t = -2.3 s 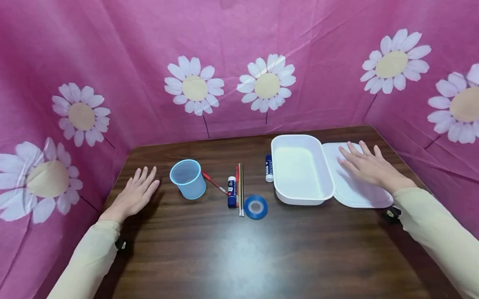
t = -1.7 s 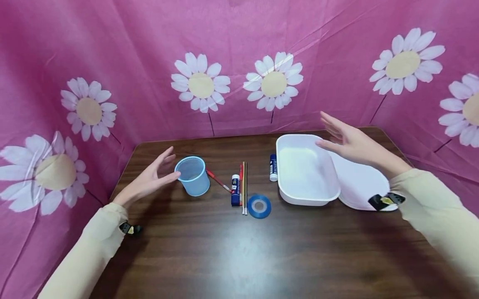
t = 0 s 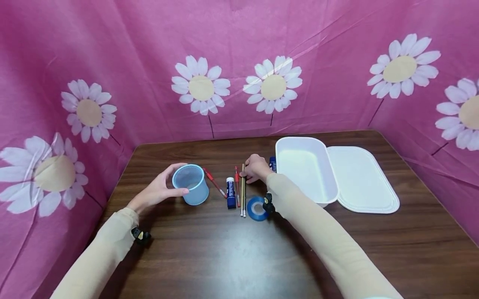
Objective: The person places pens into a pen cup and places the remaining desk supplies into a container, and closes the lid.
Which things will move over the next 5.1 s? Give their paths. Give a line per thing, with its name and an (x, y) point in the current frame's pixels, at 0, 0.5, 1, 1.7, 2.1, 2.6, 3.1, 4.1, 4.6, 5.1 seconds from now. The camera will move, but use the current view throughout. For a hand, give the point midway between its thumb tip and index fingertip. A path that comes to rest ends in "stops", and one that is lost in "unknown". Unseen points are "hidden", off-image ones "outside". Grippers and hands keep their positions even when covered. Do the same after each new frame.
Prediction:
black pencil: (245, 190) (246, 190) (246, 190) (244, 186) (240, 184) (236, 184) (218, 168) (196, 164) (192, 170) (190, 171)
right hand: (247, 171) (247, 172) (248, 172) (243, 166) (239, 161) (236, 158) (227, 137) (204, 141) (195, 150) (192, 151)

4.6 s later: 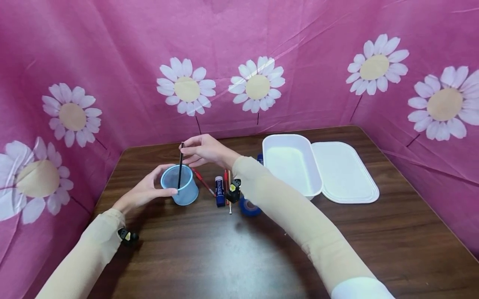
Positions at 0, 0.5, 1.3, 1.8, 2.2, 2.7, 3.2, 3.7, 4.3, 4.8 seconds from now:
red pen: (204, 183) (204, 183) (204, 183) (204, 183) (204, 183) (205, 182) (205, 180) (199, 174) (194, 164) (190, 150)
right hand: (182, 149) (180, 151) (187, 151) (197, 161) (200, 176) (201, 179) (203, 177) (198, 169) (193, 155) (191, 133)

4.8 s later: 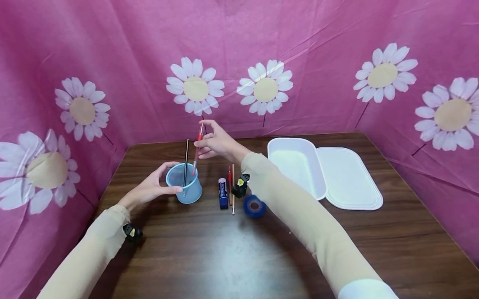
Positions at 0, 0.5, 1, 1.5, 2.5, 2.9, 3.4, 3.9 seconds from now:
red pen: (198, 149) (193, 153) (192, 161) (190, 170) stops
right hand: (199, 132) (196, 132) (195, 144) (195, 151) (219, 153) (235, 165) (233, 175) (232, 177)

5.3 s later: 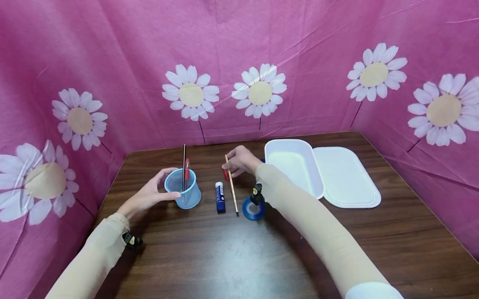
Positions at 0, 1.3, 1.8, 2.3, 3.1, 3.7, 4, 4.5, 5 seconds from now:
yellow pencil: (231, 184) (194, 156) (193, 166) (191, 173) stops
right hand: (228, 164) (198, 130) (195, 146) (195, 150) (209, 155) (228, 174) stops

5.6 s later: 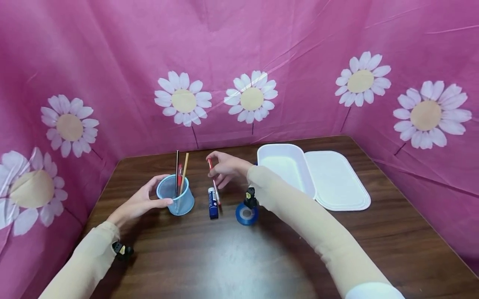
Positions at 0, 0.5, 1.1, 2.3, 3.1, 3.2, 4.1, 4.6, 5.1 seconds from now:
red pen: (214, 181) (206, 186) (193, 177) (184, 178) stops
left hand: (173, 190) (173, 189) (173, 189) (172, 189) (172, 189) (172, 189) (169, 175) (189, 180) (217, 200)
right hand: (211, 168) (206, 169) (198, 160) (190, 159) (189, 158) (190, 158) (212, 147) (266, 145) (317, 162)

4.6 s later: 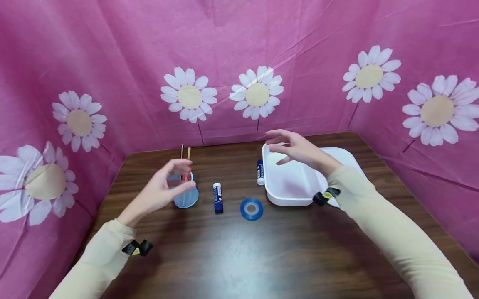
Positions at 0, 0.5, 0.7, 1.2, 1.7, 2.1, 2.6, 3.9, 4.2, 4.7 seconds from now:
blue and white glue stick: (218, 198) (218, 198) (218, 198) (214, 195) (214, 194) (218, 192) (240, 185) (282, 155) (290, 152) (295, 154)
left hand: (195, 176) (222, 196) (224, 194) (226, 192) (226, 191) (227, 187) (247, 178) (288, 142) (298, 141) (301, 145)
right hand: (271, 141) (323, 159) (325, 165) (322, 170) stops

